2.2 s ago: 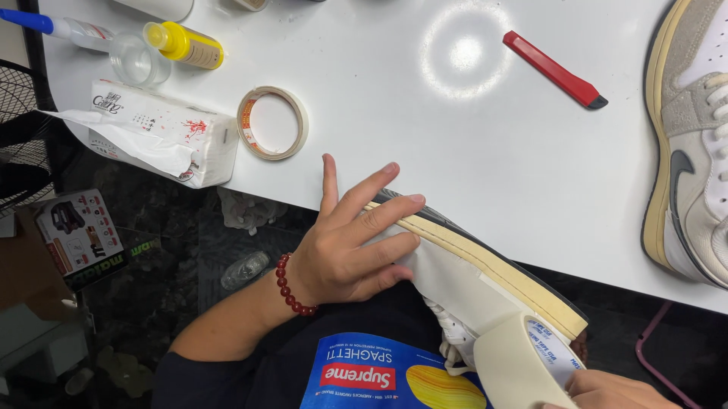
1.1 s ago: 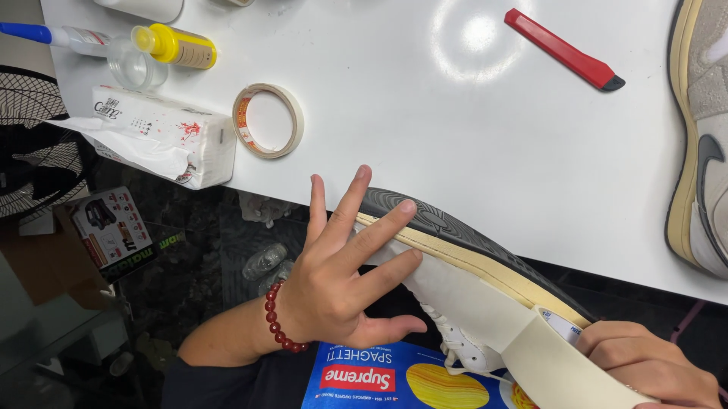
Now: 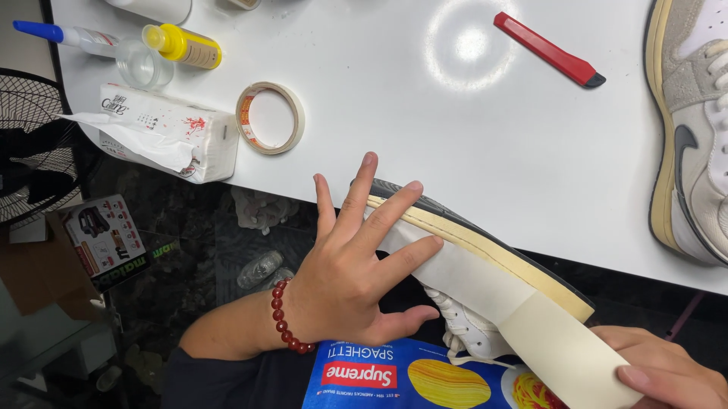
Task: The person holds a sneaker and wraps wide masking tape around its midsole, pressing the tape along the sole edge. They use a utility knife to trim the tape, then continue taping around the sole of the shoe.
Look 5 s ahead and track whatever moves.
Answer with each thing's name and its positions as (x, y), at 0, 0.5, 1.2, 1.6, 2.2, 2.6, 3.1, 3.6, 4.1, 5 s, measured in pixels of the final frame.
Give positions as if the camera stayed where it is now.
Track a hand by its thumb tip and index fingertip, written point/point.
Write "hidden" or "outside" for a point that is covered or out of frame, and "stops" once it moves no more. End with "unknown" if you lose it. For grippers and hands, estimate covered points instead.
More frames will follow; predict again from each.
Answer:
white sneaker with cream midsole and black sole: (472, 273) (477, 267) (483, 268) (483, 267) (488, 274) stops
wide masking tape roll: (574, 358) (557, 366) (526, 360) (513, 364) (539, 354) (520, 359) (506, 367) (507, 368) (533, 357) (522, 360)
left hand: (437, 321)/(436, 247) (467, 321)/(454, 243) (467, 332)/(456, 250) (474, 341)/(464, 249) (465, 286)/(471, 260) (466, 276)/(487, 262) (467, 281)/(468, 265) (468, 274)/(472, 265) (467, 285)/(477, 267) (466, 284)/(481, 278)
right hand: (619, 384)/(615, 356) (592, 401)/(579, 364) outside/(543, 394) outside/(520, 400) outside/(548, 371) outside/(511, 392) outside outside/(503, 388) outside/(578, 367) (549, 396)/(545, 353)

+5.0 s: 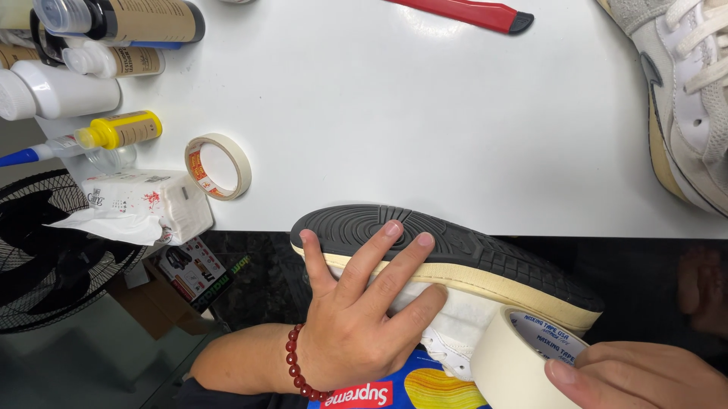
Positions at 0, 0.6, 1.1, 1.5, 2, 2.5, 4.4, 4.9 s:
wide masking tape roll: (531, 361) (540, 361) (549, 363) (545, 361) (543, 362) (558, 375) hidden (564, 371)
left hand: (425, 302)/(437, 294) (439, 329)/(415, 296) (425, 328)/(421, 293) (433, 349)/(412, 299) (418, 294)/(423, 289) (421, 304)/(413, 304) (442, 362)/(412, 292) (448, 368)/(415, 303)
right hand: (572, 398)/(553, 352) (589, 405)/(576, 354) outside/(568, 360) (570, 405)/(546, 360) (567, 405)/(536, 378) outside/(552, 392) unknown

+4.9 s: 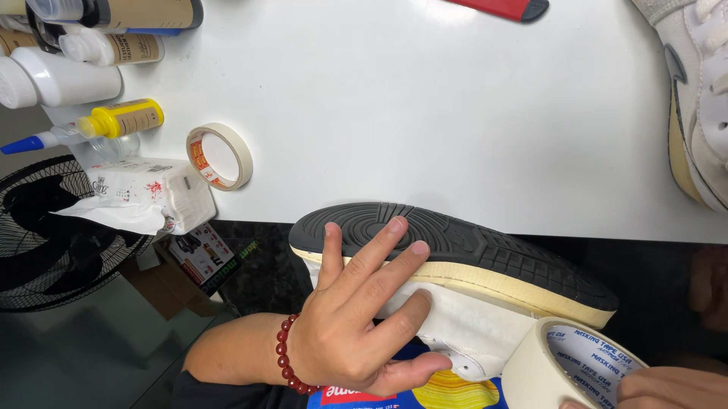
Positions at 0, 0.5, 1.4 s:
left hand: (450, 368)/(417, 300) (432, 319)/(425, 293) (425, 315)/(423, 307)
right hand: (645, 386)/outside outside/(546, 387) (582, 406)/(555, 372)

